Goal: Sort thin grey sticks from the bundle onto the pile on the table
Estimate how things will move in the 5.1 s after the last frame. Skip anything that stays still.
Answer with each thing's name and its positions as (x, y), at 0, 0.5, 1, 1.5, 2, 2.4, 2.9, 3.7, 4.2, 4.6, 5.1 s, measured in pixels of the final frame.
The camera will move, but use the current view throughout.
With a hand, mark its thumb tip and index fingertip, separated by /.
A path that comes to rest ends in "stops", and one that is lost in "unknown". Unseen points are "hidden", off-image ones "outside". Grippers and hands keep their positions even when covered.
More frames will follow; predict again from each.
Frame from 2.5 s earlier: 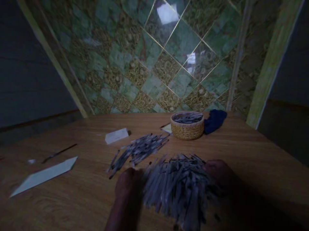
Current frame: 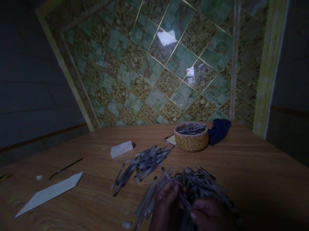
thin grey stick: (178, 191) (176, 195) (142, 184) (124, 169) (170, 189) (182, 219) (185, 224) (184, 225) (182, 227) stops
left hand: (180, 187)/(182, 189) (177, 186)/(176, 183) (139, 165)/(139, 167) (122, 164)/(121, 167) (171, 174)/(176, 179) (190, 198)/(195, 211) (195, 209)/(199, 224) stops
right hand: (190, 214)/(193, 222) (180, 213)/outside unknown

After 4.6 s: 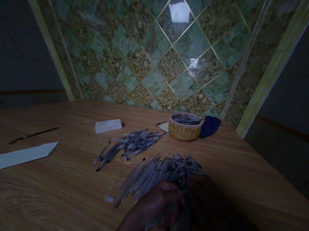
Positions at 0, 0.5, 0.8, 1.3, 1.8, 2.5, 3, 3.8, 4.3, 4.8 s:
thin grey stick: (168, 207) (167, 208) (167, 212) (166, 208) (168, 209) (146, 187) (155, 186) (177, 175) hidden hidden
left hand: (184, 191)/(185, 206) (182, 191)/(185, 206) (184, 193)/(186, 207) (182, 191)/(184, 205) (184, 192)/(186, 209) (160, 166)/(160, 175) (162, 167)/(159, 171) (175, 179)/(172, 166) (152, 165)/(153, 168) (136, 160)/(136, 161)
right hand: (187, 183)/(188, 193) (188, 184)/(191, 195) (189, 191)/(189, 191) (193, 188)/(194, 185) (190, 191)/(189, 192) (205, 163)/(207, 170) (199, 166)/(201, 172) (194, 172)/(193, 179) (193, 175)/(191, 182) unknown

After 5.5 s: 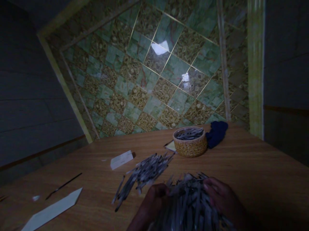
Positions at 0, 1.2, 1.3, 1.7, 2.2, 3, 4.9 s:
thin grey stick: (167, 187) (171, 203) (167, 197) (166, 181) (139, 169) (176, 196) outside
left hand: (168, 201)/(169, 200) (167, 185)/(172, 191) (161, 176)/(165, 180) (158, 163)/(161, 166) (142, 157)/(144, 162) (175, 185)/(181, 189) (203, 217)/outside

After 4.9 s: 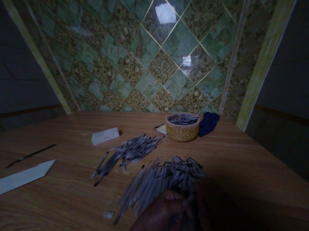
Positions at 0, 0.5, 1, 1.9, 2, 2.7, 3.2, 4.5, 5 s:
thin grey stick: (179, 213) (178, 214) (179, 215) (176, 217) (175, 217) (161, 182) (168, 185) (170, 188) (170, 190)
left hand: (188, 201)/(192, 220) (189, 202)/(193, 221) (190, 202)/(192, 220) (189, 203)/(192, 218) (189, 202)/(192, 217) (167, 177)/(167, 183) (166, 179)/(165, 172) (168, 181)/(169, 181) (165, 176)/(165, 173)
right hand: (193, 189)/(196, 201) (194, 190)/(196, 201) (196, 193)/(194, 201) (194, 193)/(196, 198) (195, 192)/(197, 196) (199, 173)/(202, 181) unknown

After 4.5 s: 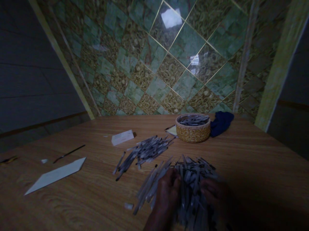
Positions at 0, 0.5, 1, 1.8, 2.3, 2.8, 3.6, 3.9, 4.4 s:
thin grey stick: hidden hidden hidden hidden hidden (176, 181) (182, 182) (181, 187) (168, 188)
left hand: (180, 178)/(181, 178) (177, 173)/(177, 171) (162, 168)/(161, 167) (154, 151)/(157, 153) (160, 145)/(157, 144) (178, 189)/(185, 188) (171, 170)/(174, 171) (175, 171)/(180, 174) (166, 168)/(169, 170)
right hand: (203, 191)/(200, 191) (202, 190)/(200, 193) (204, 189)/(201, 192) (203, 183)/(202, 189) unknown

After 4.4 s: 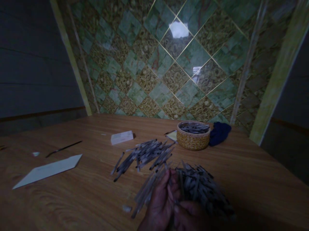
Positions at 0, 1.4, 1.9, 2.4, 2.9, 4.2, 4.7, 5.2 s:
thin grey stick: (171, 191) (164, 182) (180, 206) (185, 214) (185, 213) (181, 212) (179, 214) (169, 213)
left hand: (169, 172)/(173, 173) (166, 167)/(172, 173) (189, 194)/(192, 207) (194, 205)/(191, 218) (194, 204)/(192, 219) (191, 199)/(190, 212) (192, 201)/(191, 215) (186, 199)/(181, 211)

